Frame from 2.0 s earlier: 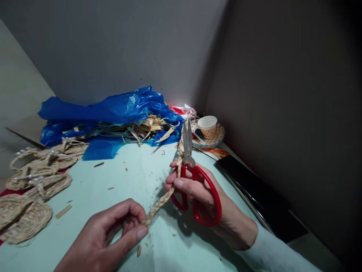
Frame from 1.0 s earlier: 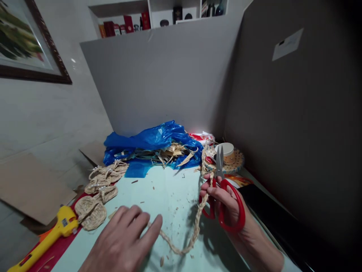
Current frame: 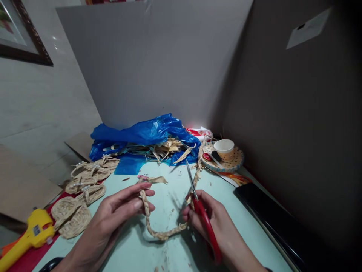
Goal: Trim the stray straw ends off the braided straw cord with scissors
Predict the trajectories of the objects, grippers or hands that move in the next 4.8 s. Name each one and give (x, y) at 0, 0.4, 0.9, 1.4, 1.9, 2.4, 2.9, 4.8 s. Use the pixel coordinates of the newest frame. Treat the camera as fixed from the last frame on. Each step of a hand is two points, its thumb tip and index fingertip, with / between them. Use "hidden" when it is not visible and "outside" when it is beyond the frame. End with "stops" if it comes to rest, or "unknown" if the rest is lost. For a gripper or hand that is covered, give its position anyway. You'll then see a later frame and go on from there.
red-handled scissors: (198, 206) (206, 198) (184, 220) (189, 213) (174, 232) (174, 234) (177, 235) (180, 223)
braided straw cord: (178, 229) (178, 233) (166, 248) (168, 251) (162, 255) (164, 250) (166, 250) hidden
left hand: (143, 194)/(150, 184) (147, 199)/(143, 181) (148, 206)/(144, 189) (150, 214)/(148, 195) (151, 207)/(142, 195) (153, 216)/(147, 199) (155, 212)/(148, 203) unknown
right hand: (182, 209)/(187, 204) (201, 198)/(201, 190) (182, 227)/(178, 221) (178, 218)/(180, 210) (181, 241)/(174, 229) (183, 237)/(173, 227) (183, 233)/(178, 235) (188, 222)/(180, 220)

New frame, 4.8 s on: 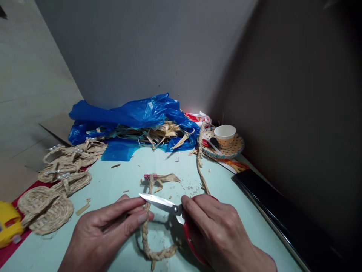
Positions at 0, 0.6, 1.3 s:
red-handled scissors: (181, 213) (194, 204) (203, 193)
braided straw cord: hidden (175, 223) (177, 204)
right hand: (190, 212)/(181, 210) (193, 211)/(191, 207) (190, 218)/(194, 192)

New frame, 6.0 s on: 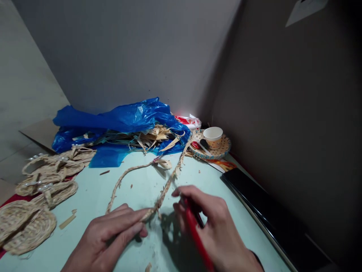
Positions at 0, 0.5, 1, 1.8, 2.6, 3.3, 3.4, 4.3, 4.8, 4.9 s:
red-handled scissors: (191, 219) (196, 193) (171, 221) (166, 217) (179, 202) (177, 202) (175, 201) (179, 209) (179, 203) (179, 203)
braided straw cord: (157, 206) (162, 214) (149, 237) (153, 247) (156, 243) (154, 225) (152, 220) (153, 213) (153, 209) (153, 206)
left hand: (142, 222)/(151, 230) (125, 217)/(143, 209) (126, 190)/(128, 185) (142, 217)/(139, 192) (141, 212)/(133, 182) (129, 199)/(128, 196) (128, 199)/(125, 194) (130, 204)/(141, 202) (136, 212)/(141, 223) (135, 208)/(140, 218)
right hand: (176, 208)/(174, 204) (172, 193)/(181, 186) (160, 229)/(165, 226) (178, 229)/(167, 220) (177, 205)/(177, 210) (179, 206)/(170, 207) (177, 206)/(167, 205) (166, 210)/(176, 219) (169, 203)/(179, 215) (170, 204)/(179, 218)

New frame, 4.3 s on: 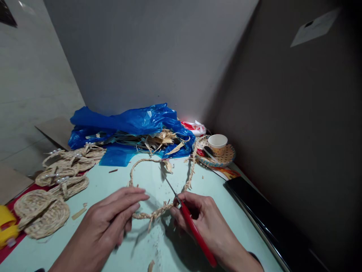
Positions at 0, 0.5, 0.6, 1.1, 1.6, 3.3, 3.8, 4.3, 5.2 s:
red-handled scissors: (184, 210) (184, 205) (184, 205) (185, 201) (170, 216) (170, 216) (190, 197) (194, 195) (198, 198)
braided straw cord: (160, 212) (160, 208) (160, 205) (160, 206) (157, 191) (162, 187) (163, 197) (170, 215) (167, 209)
left hand: (140, 201)/(149, 200) (145, 209)/(149, 219) (143, 205)/(148, 216) (150, 210)/(148, 222) (140, 200)/(139, 200) (153, 213)/(150, 222) (154, 212)/(156, 218) (157, 228)/(156, 252) (151, 221)/(155, 215)
right hand: (172, 211)/(181, 220) (175, 204)/(183, 217) (175, 205)/(184, 219) (176, 205)/(178, 198) (186, 232)/(173, 206) (185, 225)/(174, 220) (186, 200)/(185, 204) (177, 194)/(178, 192) (175, 197)/(184, 190)

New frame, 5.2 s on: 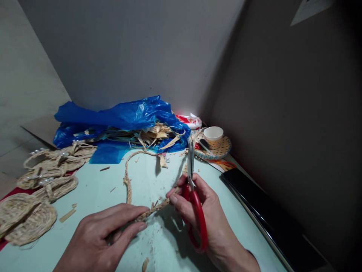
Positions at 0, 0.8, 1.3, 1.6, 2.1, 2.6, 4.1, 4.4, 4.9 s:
red-handled scissors: (192, 193) (175, 209) (168, 217) (164, 223) (163, 224) (164, 227) (188, 198) (185, 194) (178, 204)
braided straw cord: (159, 206) (153, 215) (158, 202) (160, 205) (160, 206) (160, 204) (162, 204) (158, 201) (152, 193)
left hand: (143, 219)/(149, 213) (132, 213)/(136, 213) (119, 199)/(120, 204) (116, 205)/(123, 210) (118, 203)/(120, 210) (121, 202)/(115, 206) (147, 211)/(145, 229) (146, 208)/(140, 223) (133, 204)/(133, 207)
right hand: (167, 194)/(178, 185) (162, 224)/(173, 222) (160, 245)/(173, 216) (157, 254)/(170, 224) (152, 258)/(169, 227) (155, 250)/(168, 234) (175, 198)/(181, 200) (173, 196)/(178, 187) (168, 212)/(181, 207)

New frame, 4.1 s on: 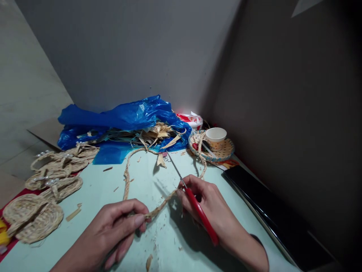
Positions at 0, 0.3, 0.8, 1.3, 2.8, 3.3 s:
red-handled scissors: (190, 196) (187, 193) (179, 202) (173, 214) (201, 175) (201, 137)
braided straw cord: (164, 202) (160, 200) (153, 191) hidden (174, 192) (172, 184)
left hand: (149, 209)/(148, 227) (148, 207)/(143, 221) (135, 202)/(136, 205) unknown
right hand: (177, 196)/(183, 198) (174, 194)/(179, 186) (170, 210)/(182, 205) (169, 225)/(184, 224) (194, 170)/(196, 175) (190, 129)/(191, 129)

